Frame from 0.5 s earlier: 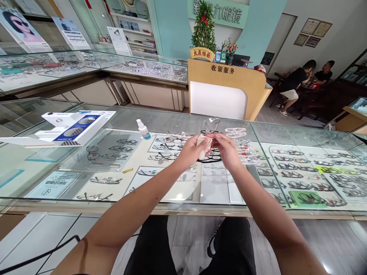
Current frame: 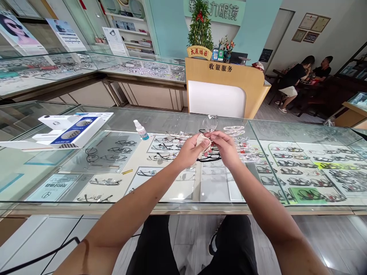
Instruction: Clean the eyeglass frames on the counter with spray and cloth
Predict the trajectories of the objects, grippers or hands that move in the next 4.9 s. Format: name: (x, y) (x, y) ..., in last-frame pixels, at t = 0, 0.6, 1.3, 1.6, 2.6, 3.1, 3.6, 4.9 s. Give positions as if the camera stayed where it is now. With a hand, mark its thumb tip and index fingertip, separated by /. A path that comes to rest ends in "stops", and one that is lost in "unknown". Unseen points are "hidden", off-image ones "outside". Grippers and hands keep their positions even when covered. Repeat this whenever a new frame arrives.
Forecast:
thin wire-rimmed eyeglasses: (209, 130) (208, 129) (211, 129) (217, 125) (226, 117) (209, 135) (209, 131) (213, 71)
beige cleaning cloth: (202, 142) (201, 141) (203, 141) (208, 141) (214, 181) stops
left hand: (212, 140)/(208, 144) (209, 137)/(207, 143) (214, 140)/(209, 145) (214, 142)/(212, 144) (217, 151)/(213, 149) (213, 149)/(205, 125) (206, 139)/(195, 123) (198, 83)/(179, 62)
right hand: (211, 136)/(208, 138) (208, 137)/(207, 138) (211, 135)/(211, 138) (217, 131)/(217, 133) (230, 125)/(230, 130) (217, 139)/(218, 145) (220, 137)/(216, 130) (224, 88)/(240, 75)

